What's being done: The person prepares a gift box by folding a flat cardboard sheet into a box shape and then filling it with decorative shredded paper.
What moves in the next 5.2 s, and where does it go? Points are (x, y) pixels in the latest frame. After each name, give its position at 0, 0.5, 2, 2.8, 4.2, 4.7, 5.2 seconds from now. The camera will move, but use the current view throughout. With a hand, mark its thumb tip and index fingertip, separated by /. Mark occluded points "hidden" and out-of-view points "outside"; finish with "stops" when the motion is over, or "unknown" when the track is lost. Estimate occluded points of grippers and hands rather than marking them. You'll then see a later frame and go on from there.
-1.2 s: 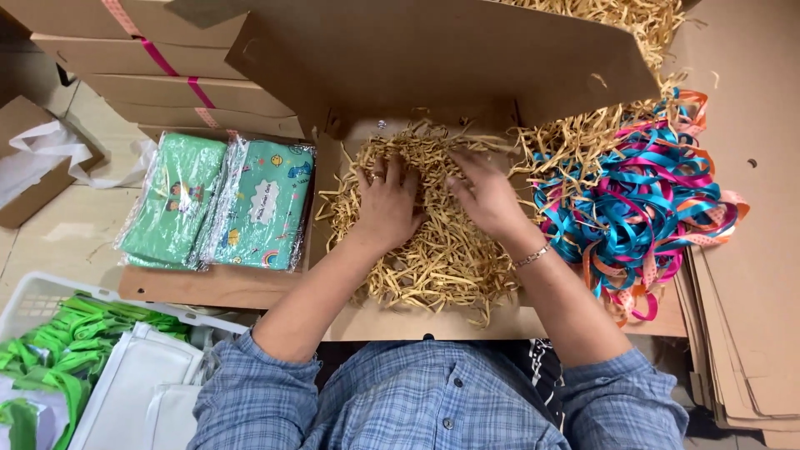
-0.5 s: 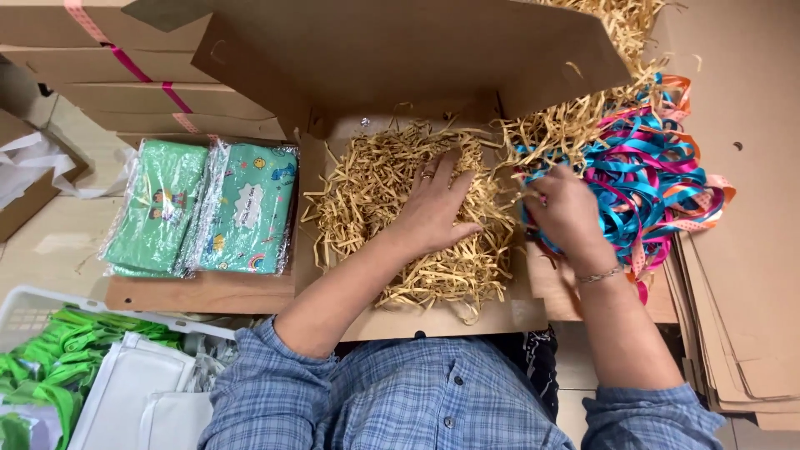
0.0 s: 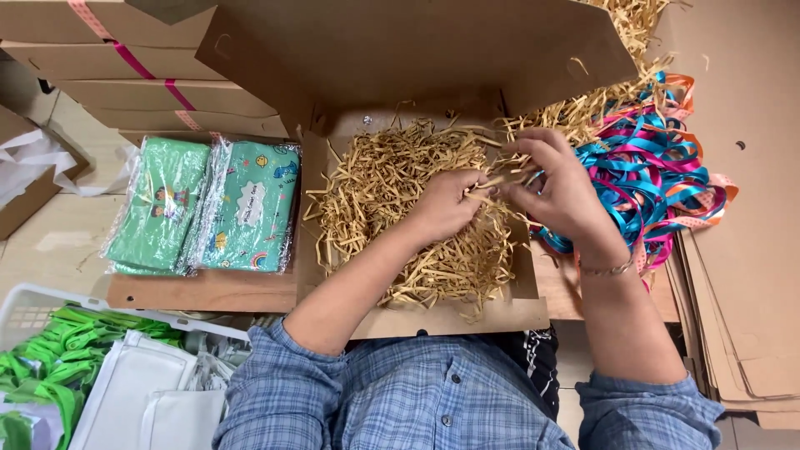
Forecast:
brown cardboard gift box with hinged lid: (415, 169) (415, 169) (415, 169) (415, 169) (415, 169) (398, 188) (411, 170)
bunch of tan shredded paper: (412, 215) (414, 217) (412, 223) (413, 215) (415, 238) (418, 220) (418, 216)
left hand: (486, 192)/(492, 191) (435, 167)/(433, 169) (479, 187)/(475, 191) (448, 203)/(446, 176) (391, 211)/(382, 170) (403, 207)/(331, 120) (413, 83)/(361, 12)
right hand: (509, 188)/(505, 147) (578, 147)/(588, 140) (597, 107)/(604, 134) (529, 181)/(533, 184) (464, 225)/(479, 175) (514, 246)/(515, 208) (482, 251)/(471, 230)

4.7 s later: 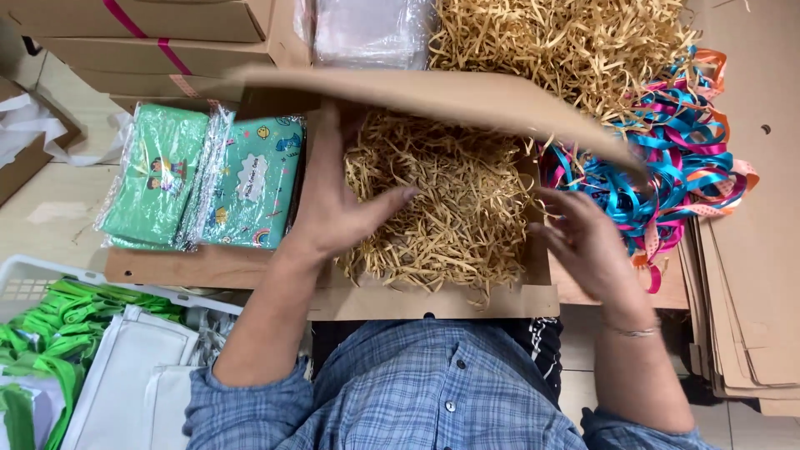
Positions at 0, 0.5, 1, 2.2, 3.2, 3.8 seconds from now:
brown cardboard gift box with hinged lid: (425, 169) (430, 147) hidden (428, 139) (428, 131) (426, 132)
small tuft of tan paper shreds: hidden hidden hidden (513, 152) (559, 101) (591, 50)
left hand: (419, 189)/(344, 90) (431, 52)/outside unknown
right hand: (529, 232)/(532, 192) (495, 235)/(484, 213) (533, 239)/(552, 241) (501, 176)/(496, 154) (562, 112)/(564, 110) (566, 84)/(562, 75)

